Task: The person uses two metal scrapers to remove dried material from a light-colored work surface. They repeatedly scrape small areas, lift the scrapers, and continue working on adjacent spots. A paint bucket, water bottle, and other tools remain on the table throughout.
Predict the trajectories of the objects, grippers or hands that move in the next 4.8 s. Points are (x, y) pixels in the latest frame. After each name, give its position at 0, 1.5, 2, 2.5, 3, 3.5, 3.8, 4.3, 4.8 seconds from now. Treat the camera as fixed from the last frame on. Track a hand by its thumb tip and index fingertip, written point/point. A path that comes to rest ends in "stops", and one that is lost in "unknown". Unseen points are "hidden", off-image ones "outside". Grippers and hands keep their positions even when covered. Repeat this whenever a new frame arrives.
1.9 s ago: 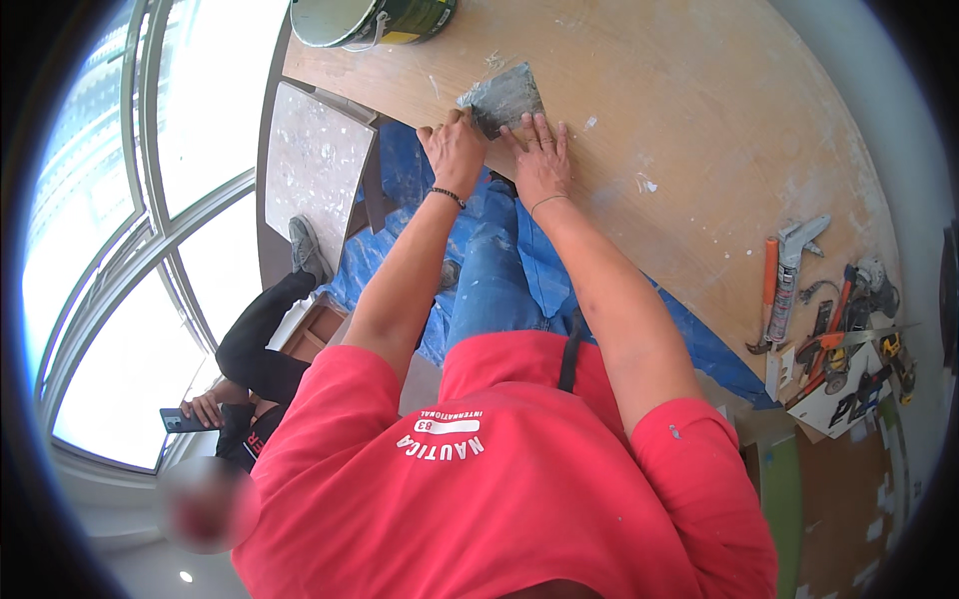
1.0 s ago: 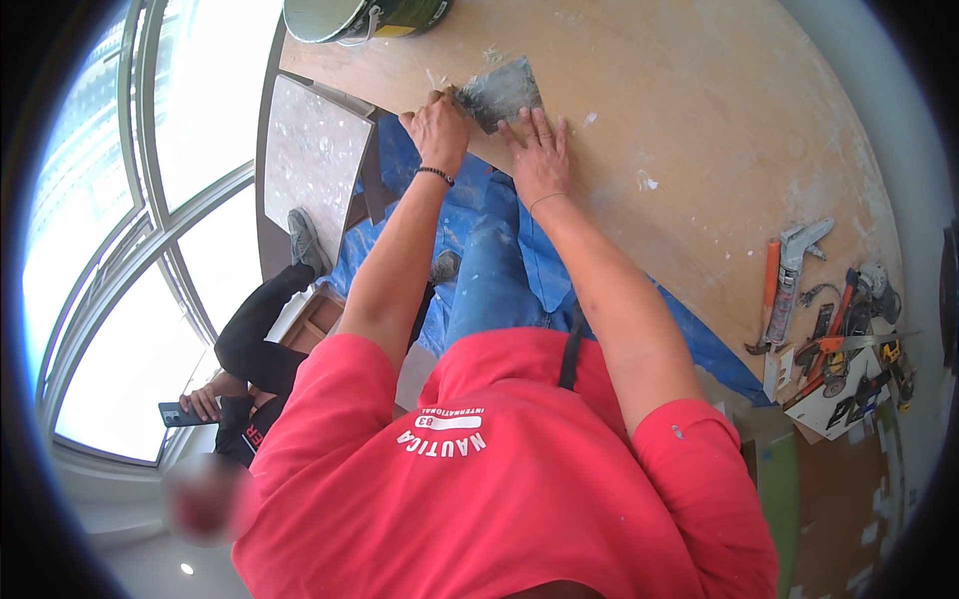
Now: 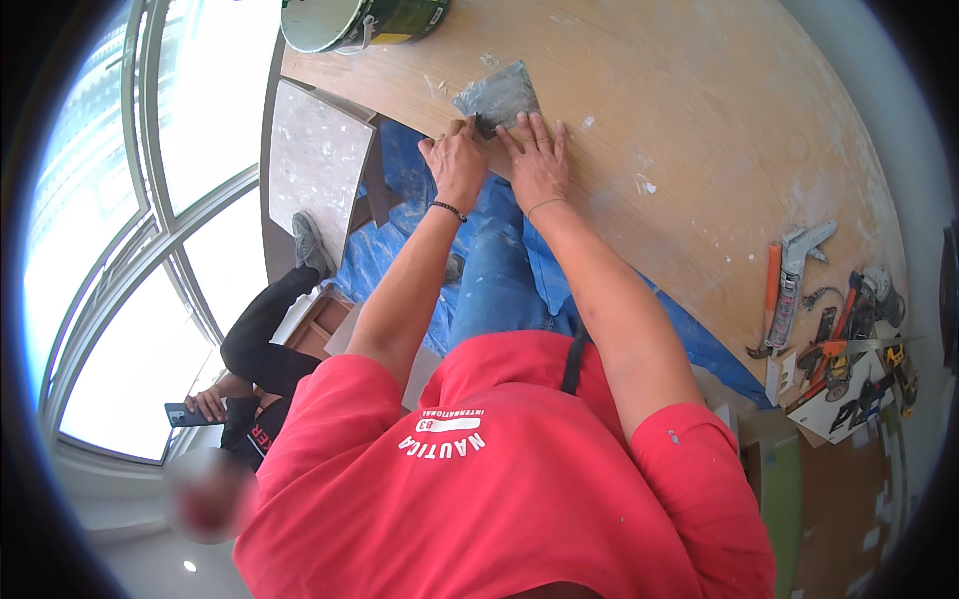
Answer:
wide plaster-stained metal scraper: (499, 97) (506, 95) (504, 92) (509, 94) (505, 98) (509, 93) (511, 95) (558, 131) (621, 217)
smaller dark metal scraper: (472, 123) (475, 100) (487, 106) (480, 100) (543, 24) (527, 17) (541, 18) (508, 65) (426, 93)
left hand: (468, 130)/(467, 113) (470, 115)/(472, 93) (481, 118)/(480, 98) (480, 110)/(488, 91) (516, 23)/(549, 17) (504, 17)/(523, 16) (513, 15)/(544, 14) (487, 67)/(508, 61) (407, 99)/(432, 87)
right hand: (518, 153)/(501, 126) (517, 154)/(502, 126) (515, 154)/(502, 126) (520, 160)/(506, 127) (516, 151)/(534, 121) (497, 124)/(555, 102) (503, 124)/(559, 105) (547, 145)/(585, 149) (634, 228)/(647, 229)

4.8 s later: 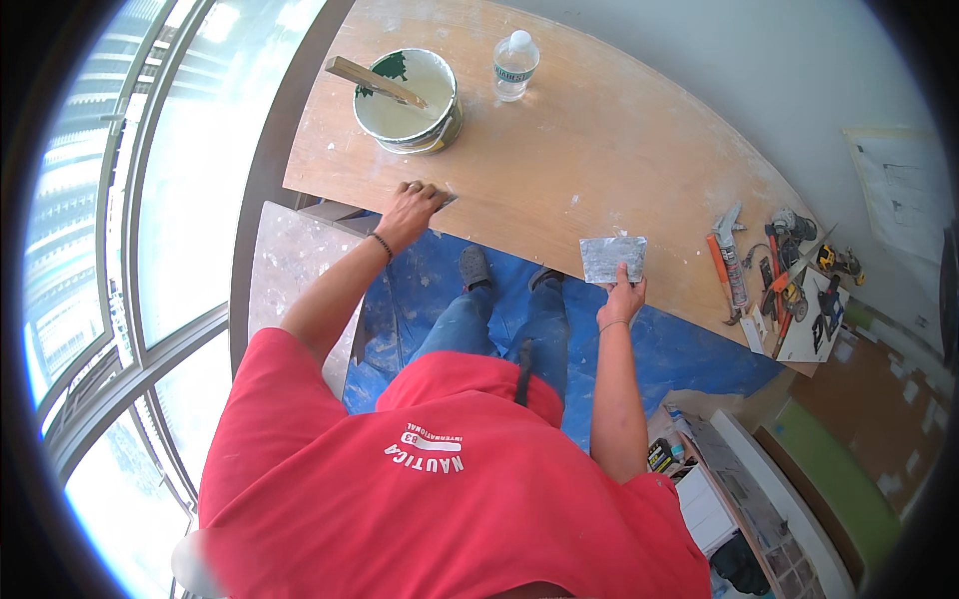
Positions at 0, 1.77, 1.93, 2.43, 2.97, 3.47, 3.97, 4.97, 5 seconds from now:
wide plaster-stained metal scraper: (613, 259) (714, 408) (741, 401) (730, 434) (742, 413) (738, 454) (731, 461) (637, 398) (618, 388)
smaller dark metal scraper: (444, 199) (724, 405) (704, 397) (707, 397) (685, 410) (736, 422) (722, 387) (606, 346) (611, 341)
left hand: (428, 205)/(447, 194) (711, 409)/(717, 384) (703, 395)/(706, 374) (704, 389)/(704, 408) (700, 403)/(699, 389) (734, 434)/(743, 402) (724, 382)/(725, 367) (609, 374)/(606, 337) (603, 372)/(603, 334)
right hand: (623, 263)/(630, 262) (716, 407)/(730, 383) (742, 405)/(754, 381) (708, 432)/(730, 429) (755, 424)/(753, 398) (732, 463)/(746, 441) (722, 455)/(741, 449) (680, 413)/(687, 355) (673, 402)/(684, 343)

